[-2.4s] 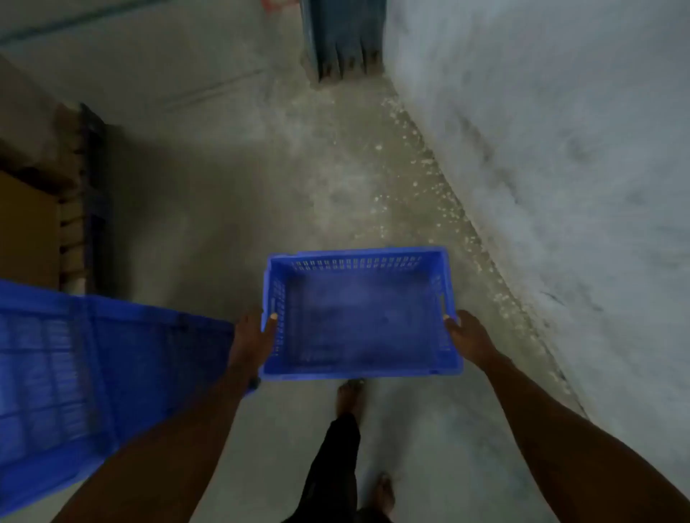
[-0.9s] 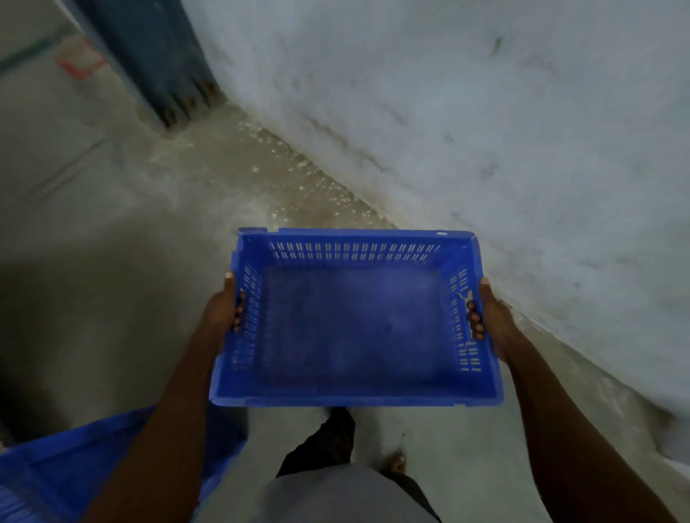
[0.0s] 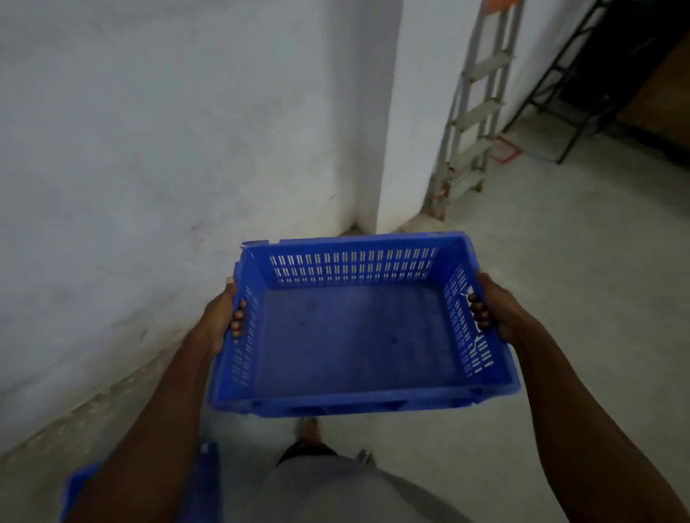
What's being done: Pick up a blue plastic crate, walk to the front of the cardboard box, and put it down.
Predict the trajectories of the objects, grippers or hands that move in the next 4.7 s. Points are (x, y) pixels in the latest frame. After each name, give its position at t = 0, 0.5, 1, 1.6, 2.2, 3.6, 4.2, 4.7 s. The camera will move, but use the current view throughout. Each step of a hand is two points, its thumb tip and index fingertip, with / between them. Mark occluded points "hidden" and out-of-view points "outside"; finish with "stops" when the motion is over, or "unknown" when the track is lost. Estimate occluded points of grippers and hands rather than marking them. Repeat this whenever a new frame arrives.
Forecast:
blue plastic crate with cracked handle: (360, 326) (554, 272) outside outside outside outside outside outside
left hand: (233, 276)/(241, 307) (465, 186)/(459, 210) (645, 152)/(635, 170) outside outside outside outside outside
right hand: (476, 270)/(475, 301) outside outside outside outside outside outside outside

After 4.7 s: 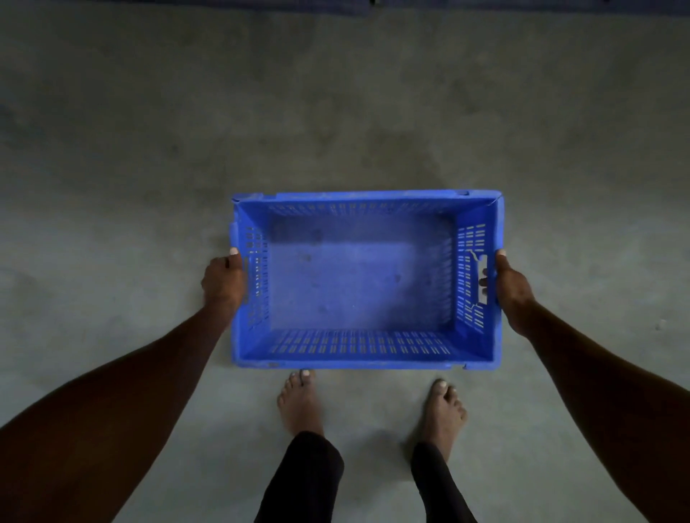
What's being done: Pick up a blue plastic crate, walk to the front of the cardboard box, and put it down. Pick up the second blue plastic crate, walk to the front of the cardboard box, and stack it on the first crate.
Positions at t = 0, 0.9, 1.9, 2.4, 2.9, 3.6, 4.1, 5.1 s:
blue plastic crate with cracked handle: (368, 280) (336, 280) stops

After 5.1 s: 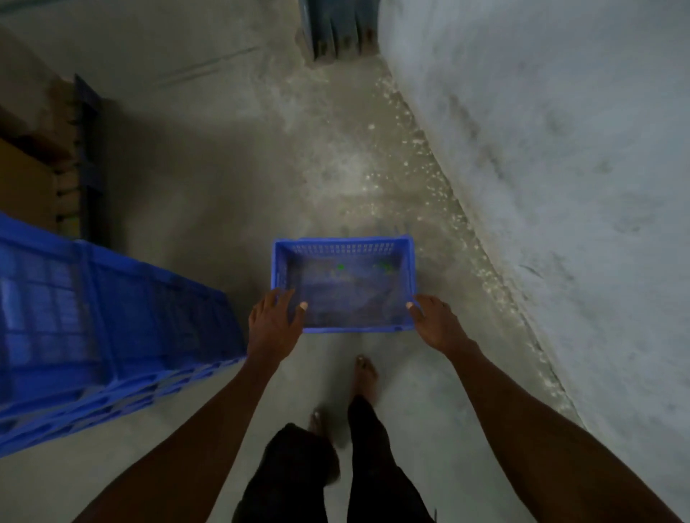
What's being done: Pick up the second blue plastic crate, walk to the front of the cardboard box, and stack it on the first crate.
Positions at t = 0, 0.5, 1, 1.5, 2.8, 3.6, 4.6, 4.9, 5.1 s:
blue plastic crate with green stains: (344, 285) (344, 285) (347, 287) (344, 285) (451, 430) outside hidden hidden hidden
left hand: (304, 305)/(291, 298) (283, 281)/(268, 280) (274, 260)/(284, 276) (258, 244)/(264, 267) (425, 211)/(387, 250) outside unknown
right hand: (409, 307)/(415, 305) (401, 270)/(411, 279) (415, 258)/(405, 274) (430, 247)/(423, 270) outside unknown

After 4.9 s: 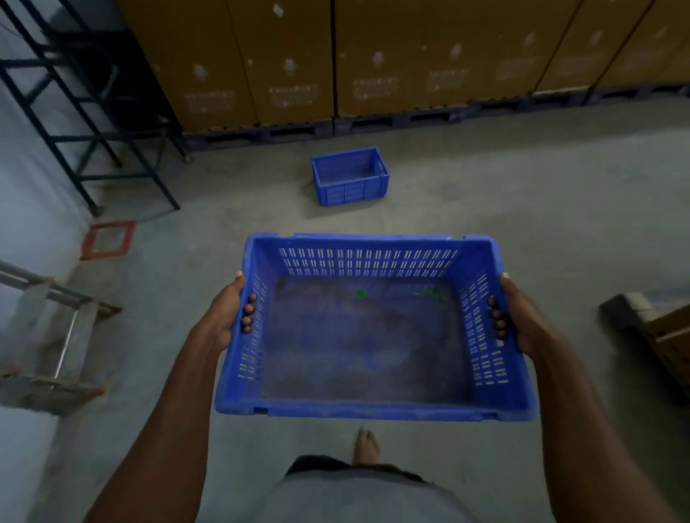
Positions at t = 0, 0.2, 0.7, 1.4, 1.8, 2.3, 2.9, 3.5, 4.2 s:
blue plastic crate with green stains: (374, 327) (374, 250) (372, 132) (376, 75) (362, 92) (355, 122) (352, 136) stops
left hand: (241, 270)/(252, 297) (255, 215)/(266, 238) (285, 114)/(293, 131) (307, 79)/(316, 89) (305, 96)/(313, 104) (309, 130)/(316, 136) (310, 140)/(317, 145) stops
right hand: (501, 270)/(494, 303) (480, 206)/(475, 232) (450, 112)/(446, 128) (423, 64)/(423, 74) (403, 80)/(403, 89) (384, 104)/(387, 121) (381, 126)/(381, 133) stops

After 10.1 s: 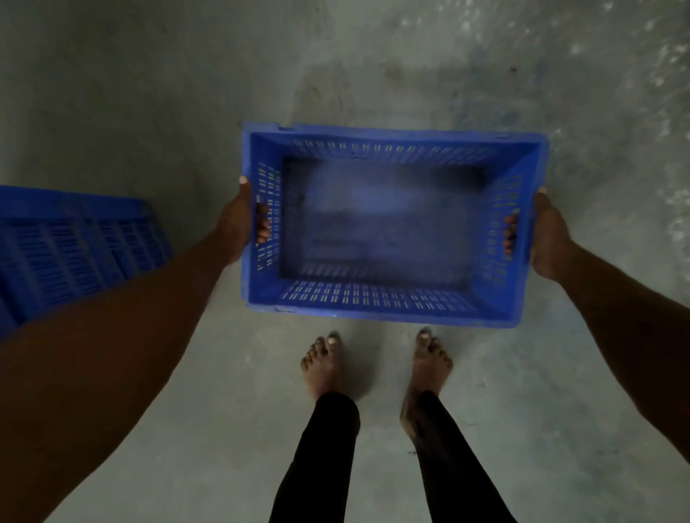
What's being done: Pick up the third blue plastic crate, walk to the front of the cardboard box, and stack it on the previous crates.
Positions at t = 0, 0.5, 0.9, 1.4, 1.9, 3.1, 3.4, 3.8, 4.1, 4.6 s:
blue plastic crate: (388, 224) (429, 277) hidden hidden hidden hidden hidden hidden outside outside
left hand: (326, 336)/(327, 327) outside/(56, 229) unknown
right hand: (542, 189)/(510, 224) outside unknown

